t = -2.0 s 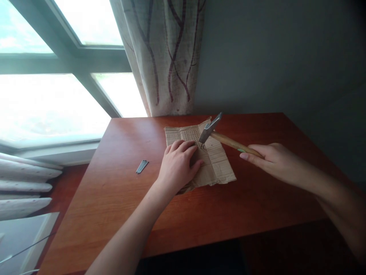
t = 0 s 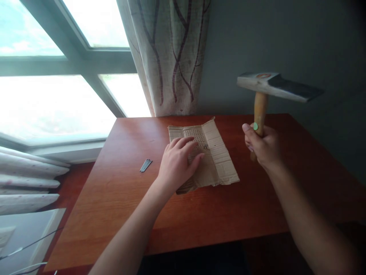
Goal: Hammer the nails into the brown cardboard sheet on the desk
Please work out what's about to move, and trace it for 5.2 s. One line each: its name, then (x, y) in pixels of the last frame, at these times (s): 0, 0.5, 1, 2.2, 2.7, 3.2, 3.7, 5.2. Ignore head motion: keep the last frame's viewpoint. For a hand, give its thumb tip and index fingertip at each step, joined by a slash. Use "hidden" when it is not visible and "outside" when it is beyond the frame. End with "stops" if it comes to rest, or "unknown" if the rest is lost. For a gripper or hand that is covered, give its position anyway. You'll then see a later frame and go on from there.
hammer with wooden handle: (247, 126) (270, 107) (270, 113) (274, 113) (272, 114) (277, 112) (274, 113) (232, 136)
small steel nail: hidden hidden (147, 165) (154, 165) (200, 140) (200, 143) stops
left hand: (201, 153)/(199, 144) (140, 158)/(140, 158) (148, 166)/(146, 169) (155, 167)/(154, 167) (199, 142)/(198, 141) (198, 143)/(198, 143) (198, 144)/(199, 144) (199, 146)/(201, 145)

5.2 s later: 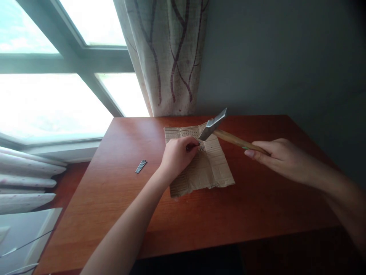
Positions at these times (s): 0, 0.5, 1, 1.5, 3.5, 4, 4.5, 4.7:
hammer with wooden handle: (230, 138) (227, 138) (224, 142) (231, 137) (254, 110) (247, 105) (227, 110) (222, 111)
left hand: (196, 148)/(198, 147) (195, 148)/(199, 147) (196, 148)/(198, 149) (198, 160)/(197, 146) (193, 157)/(192, 145) (167, 138)/(181, 146) (176, 145)/(192, 150) (176, 146)/(191, 150)
right hand: (245, 154)/(259, 162) (241, 153)/(256, 164) (239, 156)/(256, 166) (243, 153)/(259, 164) (237, 130)/(247, 144) (228, 122)/(229, 136) (215, 133)/(214, 130) (213, 135)/(214, 138)

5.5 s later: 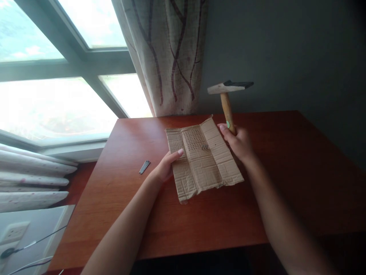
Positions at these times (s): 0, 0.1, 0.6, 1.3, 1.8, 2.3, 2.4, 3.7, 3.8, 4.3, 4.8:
hammer with wooden handle: (226, 106) (235, 105) (266, 108) (266, 108) (263, 109) (266, 108) (267, 108) (266, 108) (266, 108) (265, 108) (268, 107)
small steel nail: hidden hidden hidden hidden (146, 165) (148, 165) (150, 166) (140, 167) (140, 167) (176, 147) (198, 144)
left hand: (183, 151)/(192, 149) (180, 147)/(191, 147) (164, 135)/(180, 139) (145, 151)/(143, 150) (147, 166)/(146, 169) (149, 166)/(146, 170) (148, 167)/(147, 171) (142, 167)/(139, 169) (142, 167)/(138, 169) (178, 152)/(175, 147) (199, 145)/(198, 144)
right hand: (220, 127)/(218, 130) (225, 125)/(222, 129) (240, 123)/(240, 139) (239, 124)/(241, 141) (237, 124)/(240, 142) (239, 123)/(241, 141) stops

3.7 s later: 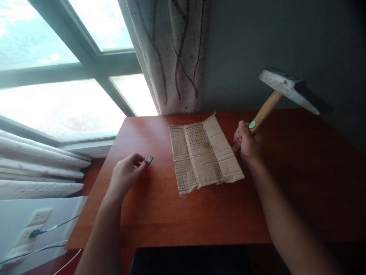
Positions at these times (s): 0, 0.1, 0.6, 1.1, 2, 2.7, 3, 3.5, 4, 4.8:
hammer with wooden handle: (270, 104) (270, 104) (269, 104) (272, 103) (271, 103) (270, 103) (270, 103) (270, 103) (269, 104) (232, 133)
small steel nail: (145, 162) (145, 162) (177, 143) (200, 141) (200, 142) stops
left hand: (146, 162)/(143, 164) (146, 162)/(143, 164) (179, 148)/(176, 143) (200, 142)/(200, 141) (200, 142)/(200, 142) (200, 142)/(200, 142) (200, 142)/(200, 142) (199, 142)/(200, 142) (200, 143)/(201, 143) (199, 144)/(202, 144)
right hand: (240, 121)/(243, 139) (240, 121)/(243, 140) (240, 121)/(244, 139) (243, 120)/(244, 138) (242, 120)/(244, 138) (241, 120)/(244, 138) (241, 120)/(244, 138) (241, 120)/(243, 139) (241, 120)/(243, 139) (251, 146)/(271, 158)

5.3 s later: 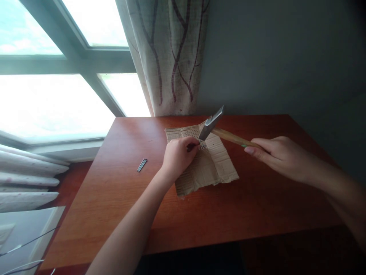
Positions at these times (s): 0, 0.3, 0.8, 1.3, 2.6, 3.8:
hammer with wooden handle: (226, 135) (223, 140) (229, 138) (227, 137) (219, 142) (225, 141)
left hand: (196, 147)/(199, 147) (196, 148)/(198, 148) (200, 164)/(199, 151) (202, 168)/(200, 154) unknown
right hand: (244, 149)/(261, 160) (240, 152)/(256, 162) (244, 150)/(261, 161) (240, 151)/(259, 162) (233, 153)/(251, 163) (238, 154)/(253, 164)

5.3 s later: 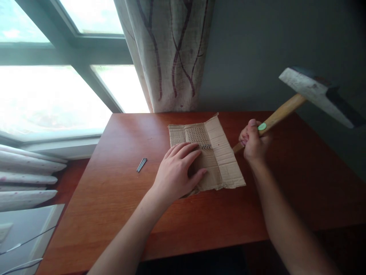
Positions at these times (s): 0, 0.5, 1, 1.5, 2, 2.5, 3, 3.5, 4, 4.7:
small steel nail: hidden hidden hidden hidden (141, 164) (141, 163) (169, 147) (198, 142) stops
left hand: (205, 169)/(204, 153) (205, 169)/(203, 152) (203, 167)/(202, 152) (143, 153)/(142, 151) (141, 163)/(139, 165) (142, 163)/(139, 166) (172, 149)/(167, 146) (198, 143)/(198, 142) stops
right hand: (254, 119)/(252, 137) (253, 120)/(253, 139) (247, 125)/(247, 142) stops

